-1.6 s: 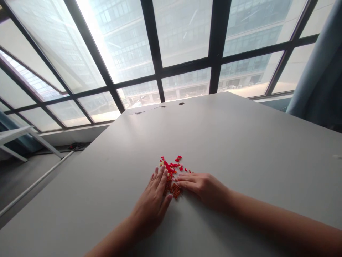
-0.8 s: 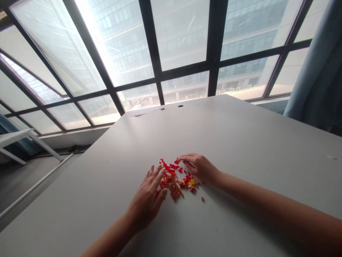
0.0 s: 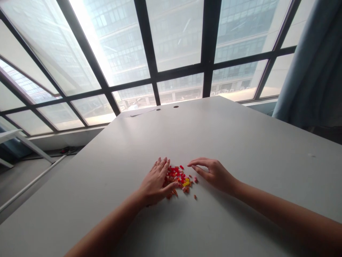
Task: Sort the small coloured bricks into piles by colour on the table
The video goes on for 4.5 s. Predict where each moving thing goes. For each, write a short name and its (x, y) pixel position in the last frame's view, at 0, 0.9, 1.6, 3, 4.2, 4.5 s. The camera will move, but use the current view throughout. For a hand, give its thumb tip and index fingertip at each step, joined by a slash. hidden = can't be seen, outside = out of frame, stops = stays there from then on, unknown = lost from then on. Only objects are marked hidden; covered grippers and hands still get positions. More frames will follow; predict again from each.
left hand: (179, 182)/(170, 160) (187, 180)/(172, 158) (182, 164)/(182, 155) (174, 177)/(181, 166) (166, 183)/(173, 182) (165, 183)/(174, 181)
right hand: (194, 167)/(187, 168) (193, 165)/(183, 161) (195, 164)/(185, 161) (192, 172)/(183, 168) (182, 154)/(181, 155) (188, 160)/(188, 161)

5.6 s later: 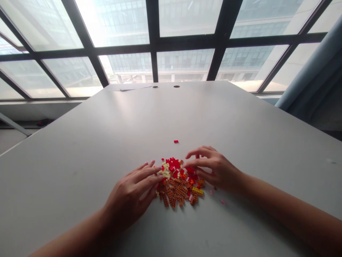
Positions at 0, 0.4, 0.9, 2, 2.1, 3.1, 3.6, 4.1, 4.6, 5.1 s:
red rectangular brick: hidden (188, 164) (189, 161) (177, 145) (177, 145) (177, 145) (177, 145) (177, 145) (177, 145) (176, 142)
brown rectangular brick: hidden hidden hidden hidden hidden hidden (172, 189) (177, 169) (178, 147) (178, 144)
right hand: (194, 167)/(185, 169) (196, 163)/(187, 164) (192, 161)/(190, 162) (202, 162)/(196, 163) (193, 163)/(186, 164) (177, 199)/(167, 200) (174, 189)/(176, 191) (179, 169)/(178, 169) (179, 146)/(178, 145) (179, 143)/(176, 140)

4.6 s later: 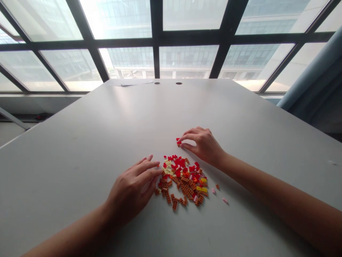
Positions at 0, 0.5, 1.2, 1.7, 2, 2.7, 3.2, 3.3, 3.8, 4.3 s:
small red brick: hidden hidden hidden hidden hidden hidden (182, 161) (183, 162) (190, 134) (189, 135)
left hand: (156, 177)/(164, 173) (155, 177)/(164, 174) (156, 178)/(165, 174) (156, 180)/(166, 176) (156, 180)/(166, 176) (158, 182)/(169, 178) stops
right hand: (181, 144)/(180, 142) (181, 141)/(178, 137) (196, 158)/(188, 161) (196, 160)/(183, 165) (197, 160)/(182, 164) (197, 160)/(181, 162) (184, 163)/(183, 164) (184, 163)/(183, 165) (192, 135)/(189, 135) (185, 157)/(184, 158)

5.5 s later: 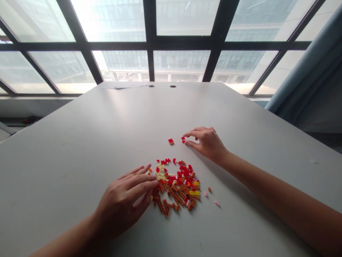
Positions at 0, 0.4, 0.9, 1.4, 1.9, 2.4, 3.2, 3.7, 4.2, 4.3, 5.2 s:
brown rectangular brick: hidden hidden hidden hidden (181, 162) (171, 147) stops
small brown brick: hidden hidden hidden hidden hidden hidden hidden (193, 174) (185, 145) (184, 144) (185, 142)
right hand: (186, 142)/(183, 139) (185, 140)/(181, 139) (173, 144)/(168, 141) (169, 143)/(166, 141) (184, 160)/(184, 161) (170, 145)/(169, 148) (194, 172)/(191, 173) (195, 172)/(193, 174) (186, 144)/(185, 142) (186, 143)/(183, 139) (186, 141)/(182, 139)

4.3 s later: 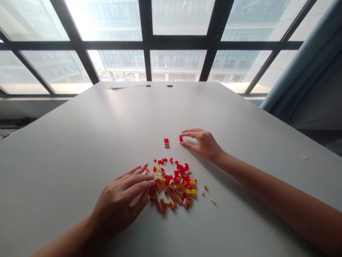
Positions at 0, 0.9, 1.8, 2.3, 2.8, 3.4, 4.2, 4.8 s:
small red brick: hidden hidden (188, 165) (185, 145) stops
small red brick: hidden hidden hidden hidden hidden (178, 163) (185, 157) (184, 146)
right hand: (183, 143)/(180, 138) (183, 140)/(179, 138) (191, 164)/(187, 168) (187, 146)/(187, 147) (186, 144)/(184, 144) (180, 163)/(179, 164) (185, 155)/(185, 155) (185, 146)/(185, 146)

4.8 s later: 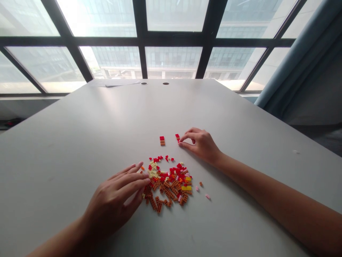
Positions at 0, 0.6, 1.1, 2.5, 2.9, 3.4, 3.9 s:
small red brick: hidden hidden hidden (170, 175) (171, 171) (194, 135) (193, 134)
right hand: (181, 143)/(181, 143) (172, 168)/(170, 171) (172, 172)/(169, 172) (178, 174)/(173, 177) (180, 170)/(174, 172) (197, 136)/(192, 135) (195, 135)/(190, 134)

